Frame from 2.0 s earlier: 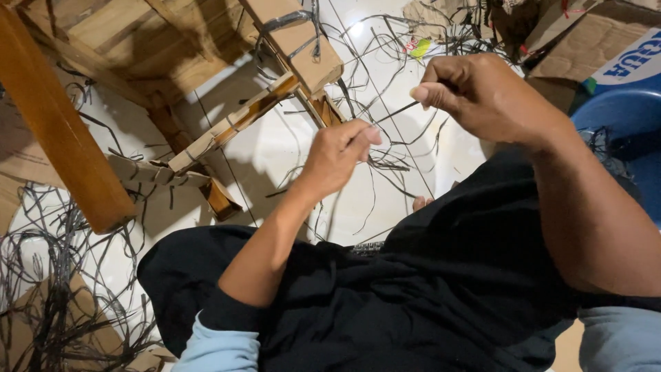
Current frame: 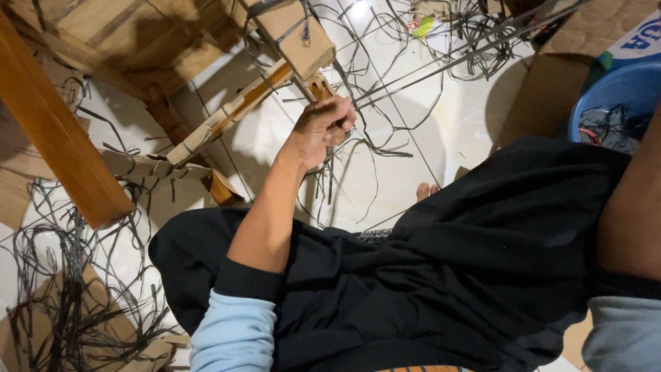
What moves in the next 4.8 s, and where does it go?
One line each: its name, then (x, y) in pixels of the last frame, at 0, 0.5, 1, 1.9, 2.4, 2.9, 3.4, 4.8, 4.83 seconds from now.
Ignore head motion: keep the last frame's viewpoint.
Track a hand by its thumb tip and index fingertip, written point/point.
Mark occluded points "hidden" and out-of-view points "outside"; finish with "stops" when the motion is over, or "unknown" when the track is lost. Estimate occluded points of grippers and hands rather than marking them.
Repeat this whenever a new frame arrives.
bunch of black plastic twine: (351, 112) (358, 132) (343, 148) (369, 140) (363, 142) (336, 138) (346, 139) (317, 104) (316, 105)
left hand: (346, 101)/(353, 116) (357, 133)/(359, 136) (354, 125)/(357, 127) (362, 114)/(363, 118) (338, 106)/(349, 114) (280, 89)/(288, 99) (270, 93)/(279, 111) (292, 103)/(293, 123) (295, 103)/(296, 122)

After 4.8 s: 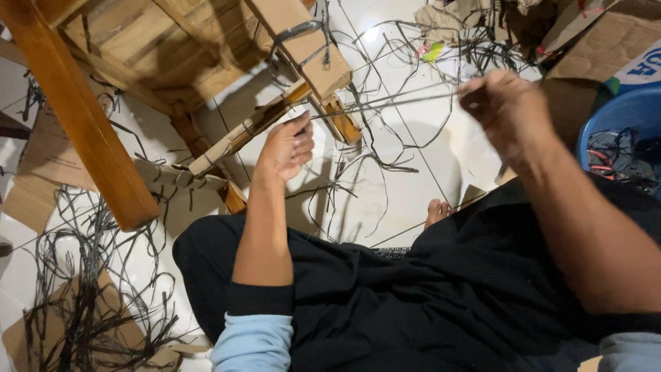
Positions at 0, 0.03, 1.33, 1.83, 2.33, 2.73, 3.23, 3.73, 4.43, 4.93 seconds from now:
bunch of black plastic twine: (330, 115) (330, 115) (342, 129) (355, 153) (356, 174) (374, 169) (366, 167) (396, 155) (425, 171) (399, 152)
left hand: (308, 114)/(308, 132) (310, 114)/(310, 132) (343, 126)/(341, 135) (358, 152)/(354, 158) (375, 153)/(371, 159) (380, 156)/(387, 161) (369, 148)/(376, 152) (389, 150)/(391, 153) (408, 186)/(408, 193) (406, 169)/(403, 141)
right hand: (491, 80)/(489, 81) (502, 72)/(499, 72) unknown

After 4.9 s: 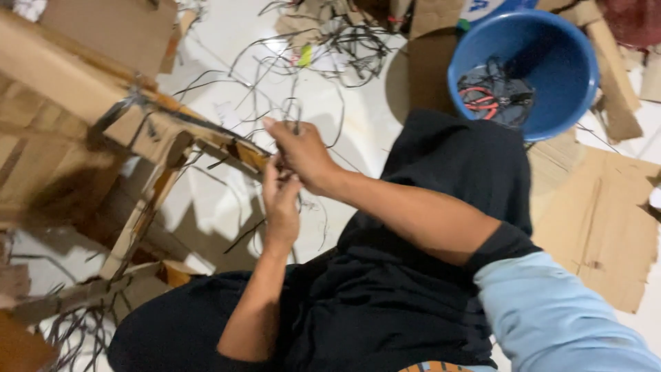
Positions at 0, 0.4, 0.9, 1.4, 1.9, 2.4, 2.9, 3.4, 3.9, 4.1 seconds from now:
bunch of black plastic twine: (285, 165) (273, 152) (248, 171) (265, 176) (271, 176) (257, 182) (290, 182) (289, 185) (289, 182) (286, 188)
red-handled scissors: (482, 103) (482, 103) (477, 102) (473, 101) (487, 85) outside (299, 149) (286, 168) (292, 166) (287, 170)
left hand: (300, 177)/(288, 152) (270, 164)/(274, 168) (247, 177)/(252, 184) (264, 184)/(267, 192) (271, 181)/(273, 193) (255, 181)/(262, 194) (279, 152)/(281, 159) (279, 154)/(283, 154) (280, 161)/(286, 152) (276, 161)/(283, 154)
right hand: (266, 121)/(279, 144) (256, 80)/(273, 115) outside/(413, 6) (482, 106)/(479, 102) (482, 97)/(483, 86) outside (313, 175)/(315, 170) (303, 195)/(291, 197) (317, 143)/(309, 122) (317, 159)/(317, 169)

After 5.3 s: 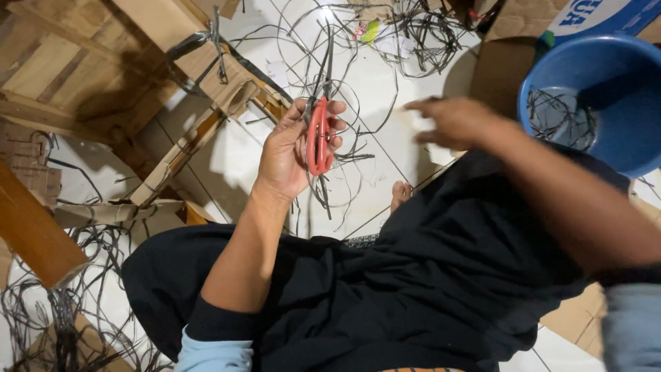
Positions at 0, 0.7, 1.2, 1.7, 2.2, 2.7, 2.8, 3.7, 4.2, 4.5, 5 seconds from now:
bunch of black plastic twine: (318, 155) (305, 153) (325, 130) (327, 131) (333, 137) (302, 115) (304, 114) (326, 131) (329, 137) (311, 136) (323, 139)
red-handled scissors: (321, 122) (309, 124) (334, 128) (337, 120) (354, 128) (430, 111) (430, 118) (420, 141) (418, 152) (440, 151) (403, 168)
left hand: (310, 112)/(315, 109) (300, 117)/(298, 116) (325, 112)/(329, 116) (336, 109)/(344, 117) (349, 122)/(356, 127) (305, 106)/(313, 109) (306, 106)/(310, 109) (329, 128)/(330, 130) (338, 135)/(339, 137) (322, 131)/(322, 132) (331, 136)/(331, 139)
right hand: (411, 140)/(410, 120) (492, 82)/(481, 75) (510, 98)/(515, 80) (355, 140)/(343, 142) (347, 156)/(351, 132) (411, 131)/(420, 113) (426, 123)/(418, 109) (468, 126)/(396, 121) (449, 132)/(398, 140) (460, 131)/(421, 136) (437, 140)/(376, 156)

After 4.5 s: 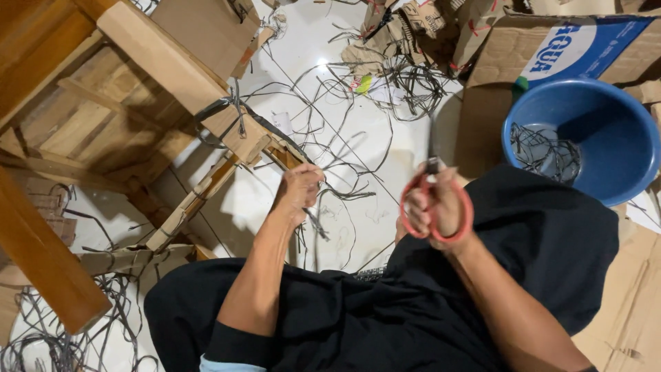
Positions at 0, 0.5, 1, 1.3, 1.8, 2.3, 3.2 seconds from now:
bunch of black plastic twine: (315, 181) (326, 183) (316, 186) (316, 186) (318, 183) (327, 190) (312, 202)
red-handled scissors: (434, 188) (402, 205) (455, 179) (407, 217) (365, 249) (377, 232) (616, 128)
left hand: (325, 176)/(325, 176) (333, 179)/(334, 182) (319, 180)/(322, 181) (301, 150)/(295, 161) (291, 159)/(290, 166) (301, 163)/(300, 164) (302, 171)/(304, 168)
right hand: (450, 169)/(415, 175) (429, 179)/(376, 196) (477, 153)/(436, 161) (412, 202)/(382, 202) (372, 231)/(336, 241) (388, 208)/(354, 226) (592, 109)/(587, 120)

